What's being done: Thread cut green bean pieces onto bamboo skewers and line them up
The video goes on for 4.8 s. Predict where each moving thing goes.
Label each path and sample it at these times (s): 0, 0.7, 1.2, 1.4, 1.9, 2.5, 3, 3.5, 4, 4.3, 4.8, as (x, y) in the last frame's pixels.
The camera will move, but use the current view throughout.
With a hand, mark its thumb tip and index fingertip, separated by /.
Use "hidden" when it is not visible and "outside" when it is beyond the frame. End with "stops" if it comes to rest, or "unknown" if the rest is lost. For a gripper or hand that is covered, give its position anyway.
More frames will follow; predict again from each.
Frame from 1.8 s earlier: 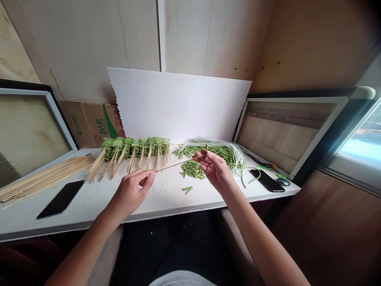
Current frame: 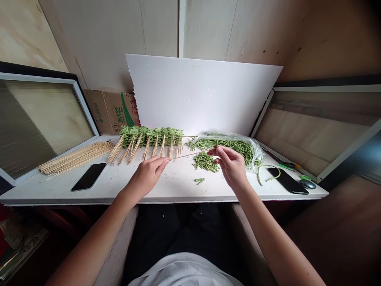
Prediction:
bamboo skewer: (187, 156) (184, 157) (186, 155) (186, 155) (187, 155) (184, 157) (186, 156) (185, 160) (188, 160) (192, 163) (176, 155)
cut green bean piece: (217, 147) (214, 149) (216, 145) (216, 146) (212, 147) (210, 149) (212, 149) (202, 154) (200, 156) (194, 161) (185, 152)
left hand: (167, 162)/(171, 161) (156, 163)/(165, 164) (163, 160)/(167, 161) (159, 160)/(165, 163) (158, 163)/(166, 162) (154, 162)/(164, 163) (161, 161)/(165, 161) (157, 167)/(165, 168) (159, 166)/(168, 167) (162, 171)/(169, 174) (161, 162)/(165, 165)
right hand: (217, 149)/(214, 148) (214, 150)/(213, 150) (215, 149)/(214, 150) (215, 148)/(215, 149) (210, 151)/(212, 150) (207, 153)/(209, 153) (210, 151)/(210, 153) (201, 158)/(202, 158) (200, 157)/(200, 158) (195, 162)/(196, 163) (195, 172)/(195, 169)

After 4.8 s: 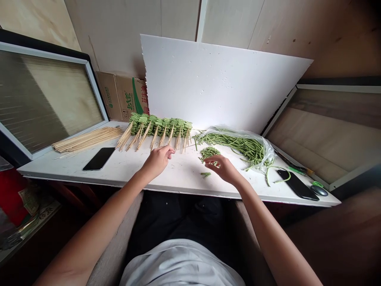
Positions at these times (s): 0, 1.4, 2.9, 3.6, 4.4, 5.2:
bamboo skewer: (186, 147) (196, 150) (193, 151) stops
cut green bean piece: (196, 145) (202, 149) (198, 150) (195, 151) (198, 150) (195, 149)
cut green bean piece: (207, 162) (226, 145) (223, 147) (221, 149) (224, 147) (219, 147)
left hand: (170, 152)/(174, 155) (171, 155)/(178, 156) (161, 155)/(174, 155) (157, 154)/(171, 154) (159, 154)/(172, 154) (162, 151)/(172, 153)
right hand: (204, 165)/(203, 163) (227, 146)/(224, 144) (221, 149)/(221, 149) (219, 152)/(221, 152) (222, 149)/(223, 150) (217, 152)/(218, 150)

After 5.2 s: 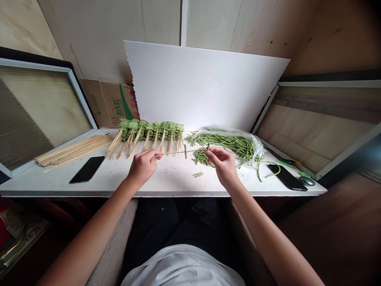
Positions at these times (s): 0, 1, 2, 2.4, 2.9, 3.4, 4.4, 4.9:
cut green bean piece: (185, 152) (191, 158) (188, 155) (186, 152) (184, 148) (185, 151) stops
cut green bean piece: (208, 148) (193, 157) (189, 154) (188, 151) (186, 148) (187, 150) stops
cut green bean piece: hidden hidden (198, 174) (198, 166) (211, 148) (210, 148) stops
right hand: (206, 152)/(207, 150) (193, 160)/(194, 159) (199, 174)/(197, 176) (197, 168)/(196, 168) (213, 149)/(209, 150) (210, 150)/(205, 149) stops

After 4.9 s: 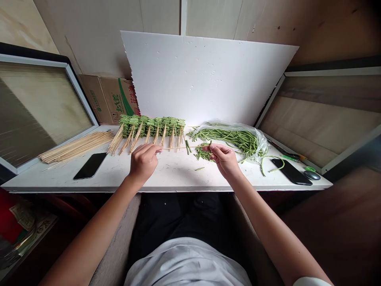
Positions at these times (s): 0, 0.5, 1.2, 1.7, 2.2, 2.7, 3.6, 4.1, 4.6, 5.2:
cut green bean piece: (187, 148) (184, 148) (184, 150) (186, 149) (192, 152) (193, 153) (187, 146) stops
cut green bean piece: (189, 147) (186, 147) (187, 150) (188, 149) (194, 152) (195, 153) (189, 145) stops
cut green bean piece: (210, 145) (207, 146) (206, 148) (206, 146) (197, 151) (197, 152) (191, 144) stops
cut green bean piece: (199, 168) (199, 168) (199, 168) (199, 168) (199, 168) (199, 168) (204, 157) (214, 143) stops
left hand: (149, 153)/(162, 151) (147, 153)/(160, 151) (149, 156)/(161, 154) (148, 155)/(161, 152) (153, 157)/(167, 155) (154, 157)/(167, 155) (157, 150)/(165, 150) stops
right hand: (210, 146)/(209, 147) (207, 148)/(207, 148) (206, 148)/(206, 148) (207, 147)/(205, 148) (200, 153)/(199, 152) (196, 154)/(195, 153) (202, 157)/(202, 159) (215, 142)/(212, 144) stops

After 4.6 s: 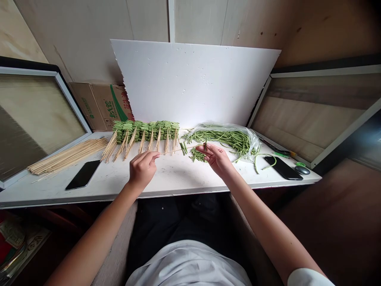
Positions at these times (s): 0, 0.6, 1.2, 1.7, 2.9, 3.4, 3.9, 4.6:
cut green bean piece: (182, 149) (182, 150) (182, 150) (182, 150) (188, 156) stops
cut green bean piece: (183, 149) (184, 149) (184, 149) (184, 149) (190, 156) stops
cut green bean piece: (185, 148) (185, 148) (186, 148) (186, 149) (191, 155) stops
cut green bean piece: (205, 145) (205, 145) (205, 145) (205, 144) (193, 153) (192, 156) (193, 155) (194, 152)
left hand: (152, 156)/(160, 155) (152, 156)/(160, 156) (148, 158)/(159, 157) (146, 161)/(159, 158) (152, 164)/(165, 161) (152, 164)/(164, 161) (153, 163)/(166, 161) (156, 163)/(167, 161)
right hand: (207, 144)/(202, 146) (206, 145)/(203, 146) (206, 144)/(204, 146) (204, 145)/(203, 147) (193, 154)/(193, 155) stops

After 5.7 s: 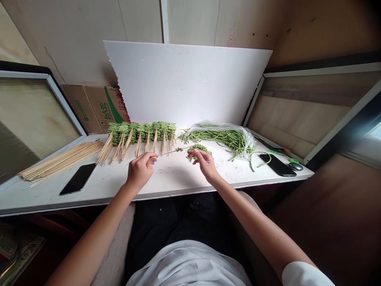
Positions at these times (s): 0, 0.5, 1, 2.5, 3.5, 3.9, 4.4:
bamboo skewer: (173, 151) (166, 159) (163, 164) (97, 179) stops
cut green bean piece: (177, 150) (168, 159) (165, 164) hidden hidden hidden hidden
cut green bean piece: (179, 149) (169, 159) (166, 164) hidden hidden hidden hidden
cut green bean piece: (180, 149) (171, 159) (168, 164) hidden hidden hidden hidden
cut green bean piece: (182, 149) (172, 159) (169, 164) hidden hidden hidden hidden
long green bean: hidden hidden (221, 141) (170, 145) (157, 163) (166, 163) (167, 166)
left hand: (150, 159)/(157, 157) (146, 162)/(149, 163) (144, 167)/(146, 168) (158, 157)/(153, 139) (157, 158)/(163, 164) (170, 164)/(170, 163) (165, 163)/(168, 166)
right hand: (194, 151)/(188, 154) (235, 138)/(231, 136) (221, 144)/(221, 141) (183, 144)/(182, 140) (181, 161)/(184, 156) (177, 164)/(182, 161) (174, 174)/(174, 165)

